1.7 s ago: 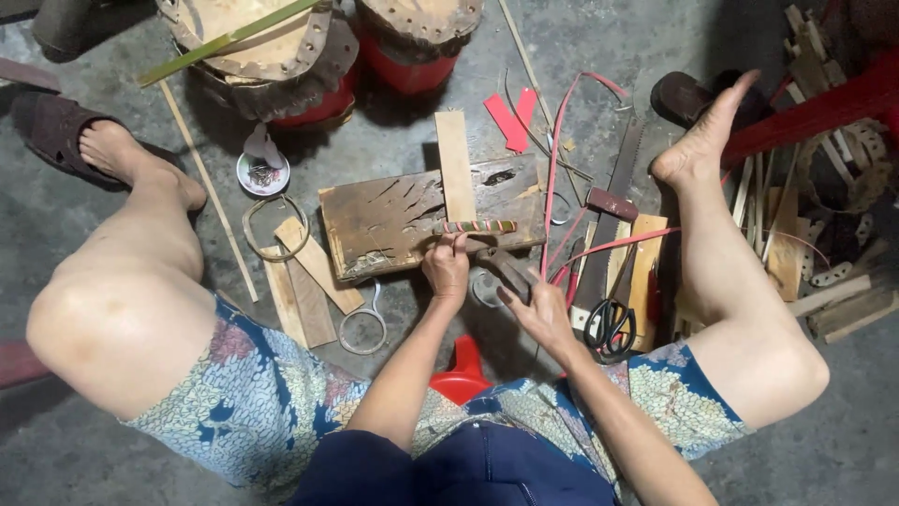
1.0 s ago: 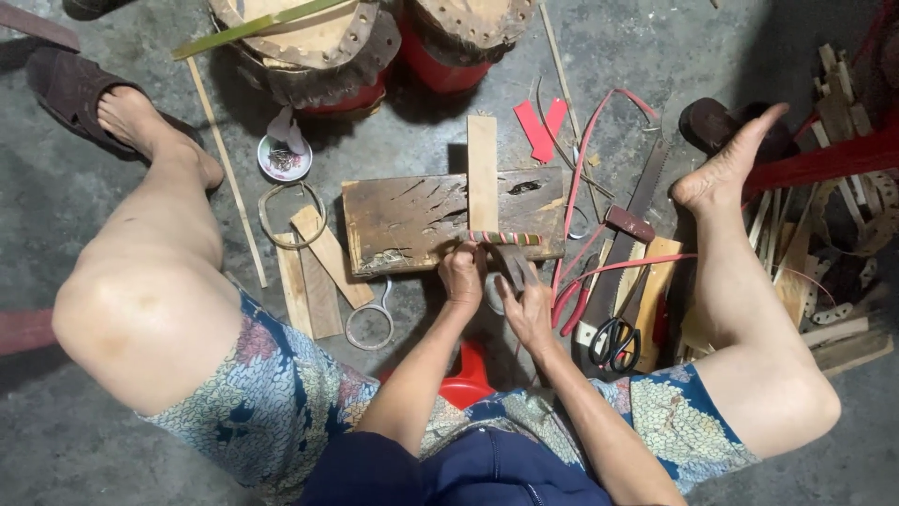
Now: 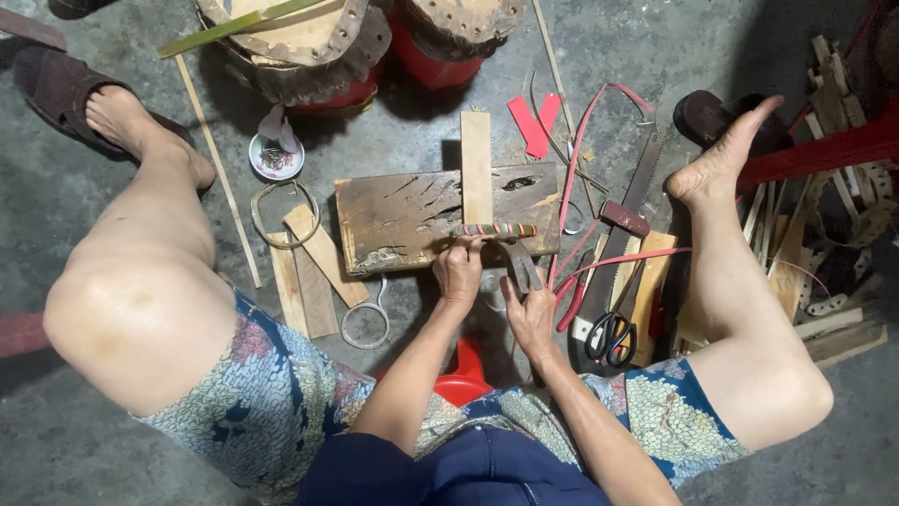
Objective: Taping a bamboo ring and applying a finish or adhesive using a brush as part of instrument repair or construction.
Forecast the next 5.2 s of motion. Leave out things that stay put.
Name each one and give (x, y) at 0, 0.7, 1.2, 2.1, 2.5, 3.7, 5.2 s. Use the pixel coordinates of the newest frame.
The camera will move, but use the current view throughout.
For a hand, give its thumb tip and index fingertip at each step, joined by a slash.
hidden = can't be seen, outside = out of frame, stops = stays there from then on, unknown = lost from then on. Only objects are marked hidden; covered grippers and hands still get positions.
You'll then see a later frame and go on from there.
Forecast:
right hand: (502, 276)/(514, 272) (495, 267)/(505, 260) (494, 270)/(499, 259) (495, 266)/(498, 255) (495, 269)/(501, 271) (505, 269)/(511, 264) (500, 274)/(509, 283)

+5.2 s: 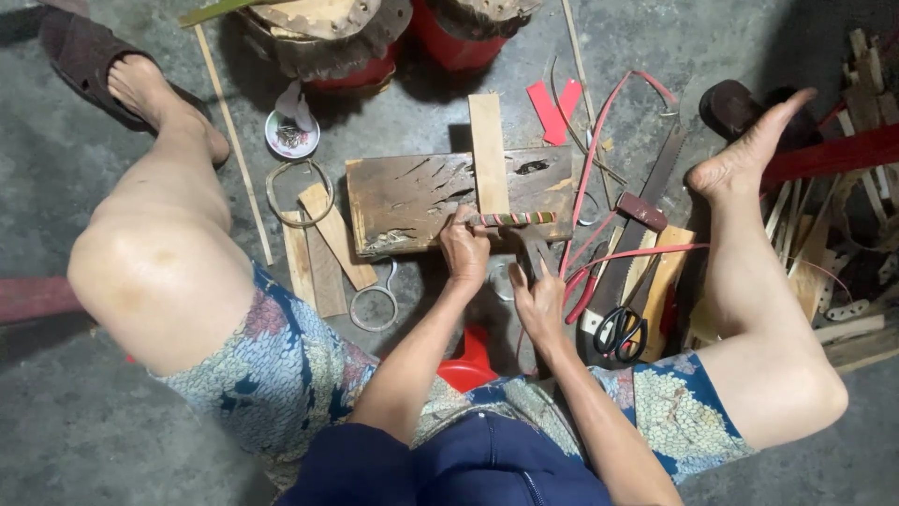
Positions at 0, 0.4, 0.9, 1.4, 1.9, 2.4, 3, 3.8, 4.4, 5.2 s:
striped taped bamboo ring with attached wooden slat: (499, 212) (488, 201) (476, 180) (518, 178) (545, 221) (545, 215) (550, 193) (561, 185) (560, 184) (507, 204)
claw hammer with dark handle: (538, 261) (585, 268) (552, 247) (572, 293) hidden hidden hidden hidden hidden (599, 264)
yellowish wooden slat: (337, 238) (337, 238) (337, 238) (337, 238) (337, 238) (337, 238) (337, 238) (328, 226) (348, 229) (453, 170)
thin plain bamboo hoop: (299, 193) (299, 193) (299, 193) (299, 193) (299, 193) (299, 193) (299, 193) (299, 193) (271, 159) (241, 162)
white ring with stem: (374, 306) (374, 306) (374, 306) (374, 306) (374, 306) (374, 306) (374, 306) (374, 306) (405, 299) (445, 289)
left hand: (479, 225)/(480, 223) (471, 214)/(465, 210) (472, 212)/(455, 209) (509, 211)/(509, 196) (539, 224)/(535, 200) (543, 215)/(536, 181) (470, 230)/(468, 186) (342, 255)/(333, 255) (337, 241)/(342, 242) (447, 199)/(433, 179)
right hand: (512, 264)/(520, 274) (551, 262)/(562, 261) (533, 243)/(551, 243) (521, 242)/(540, 241) (632, 214)/(594, 190) (545, 227)/(561, 191) (542, 208)/(542, 203) (550, 195)/(552, 191) (553, 197)/(548, 185) (506, 218)/(517, 218)

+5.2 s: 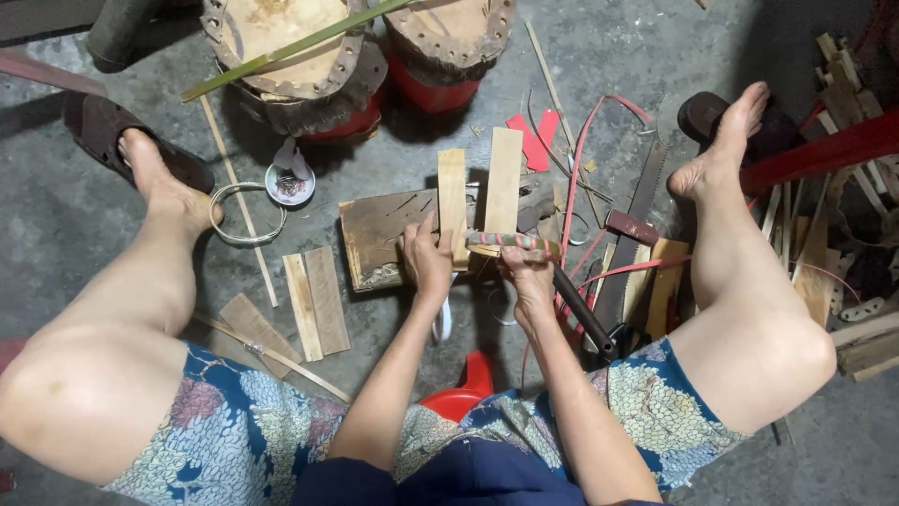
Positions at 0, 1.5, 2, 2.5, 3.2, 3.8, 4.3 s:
striped taped bamboo ring with attached wooden slat: (503, 233) (432, 237) (429, 230) (429, 227) (434, 232) (422, 234) (420, 255)
yellowish wooden slat: (452, 205) (457, 206) (457, 206) (457, 206) (486, 225) stops
white ring with stem: (442, 319) (444, 311) (442, 309) (446, 308) (496, 301) stops
left hand: (450, 232)/(435, 214) (428, 252)/(415, 231) (431, 245)/(418, 230) (433, 240)/(416, 230) (435, 241)/(421, 230) (422, 248)/(407, 241) (409, 278)/(410, 288)
right hand: (502, 247)/(514, 246) (442, 294)/(448, 287) (444, 281)/(448, 287) (442, 280)/(447, 286) (494, 300)/(490, 311) (500, 286)/(498, 273) (500, 282)/(487, 267)

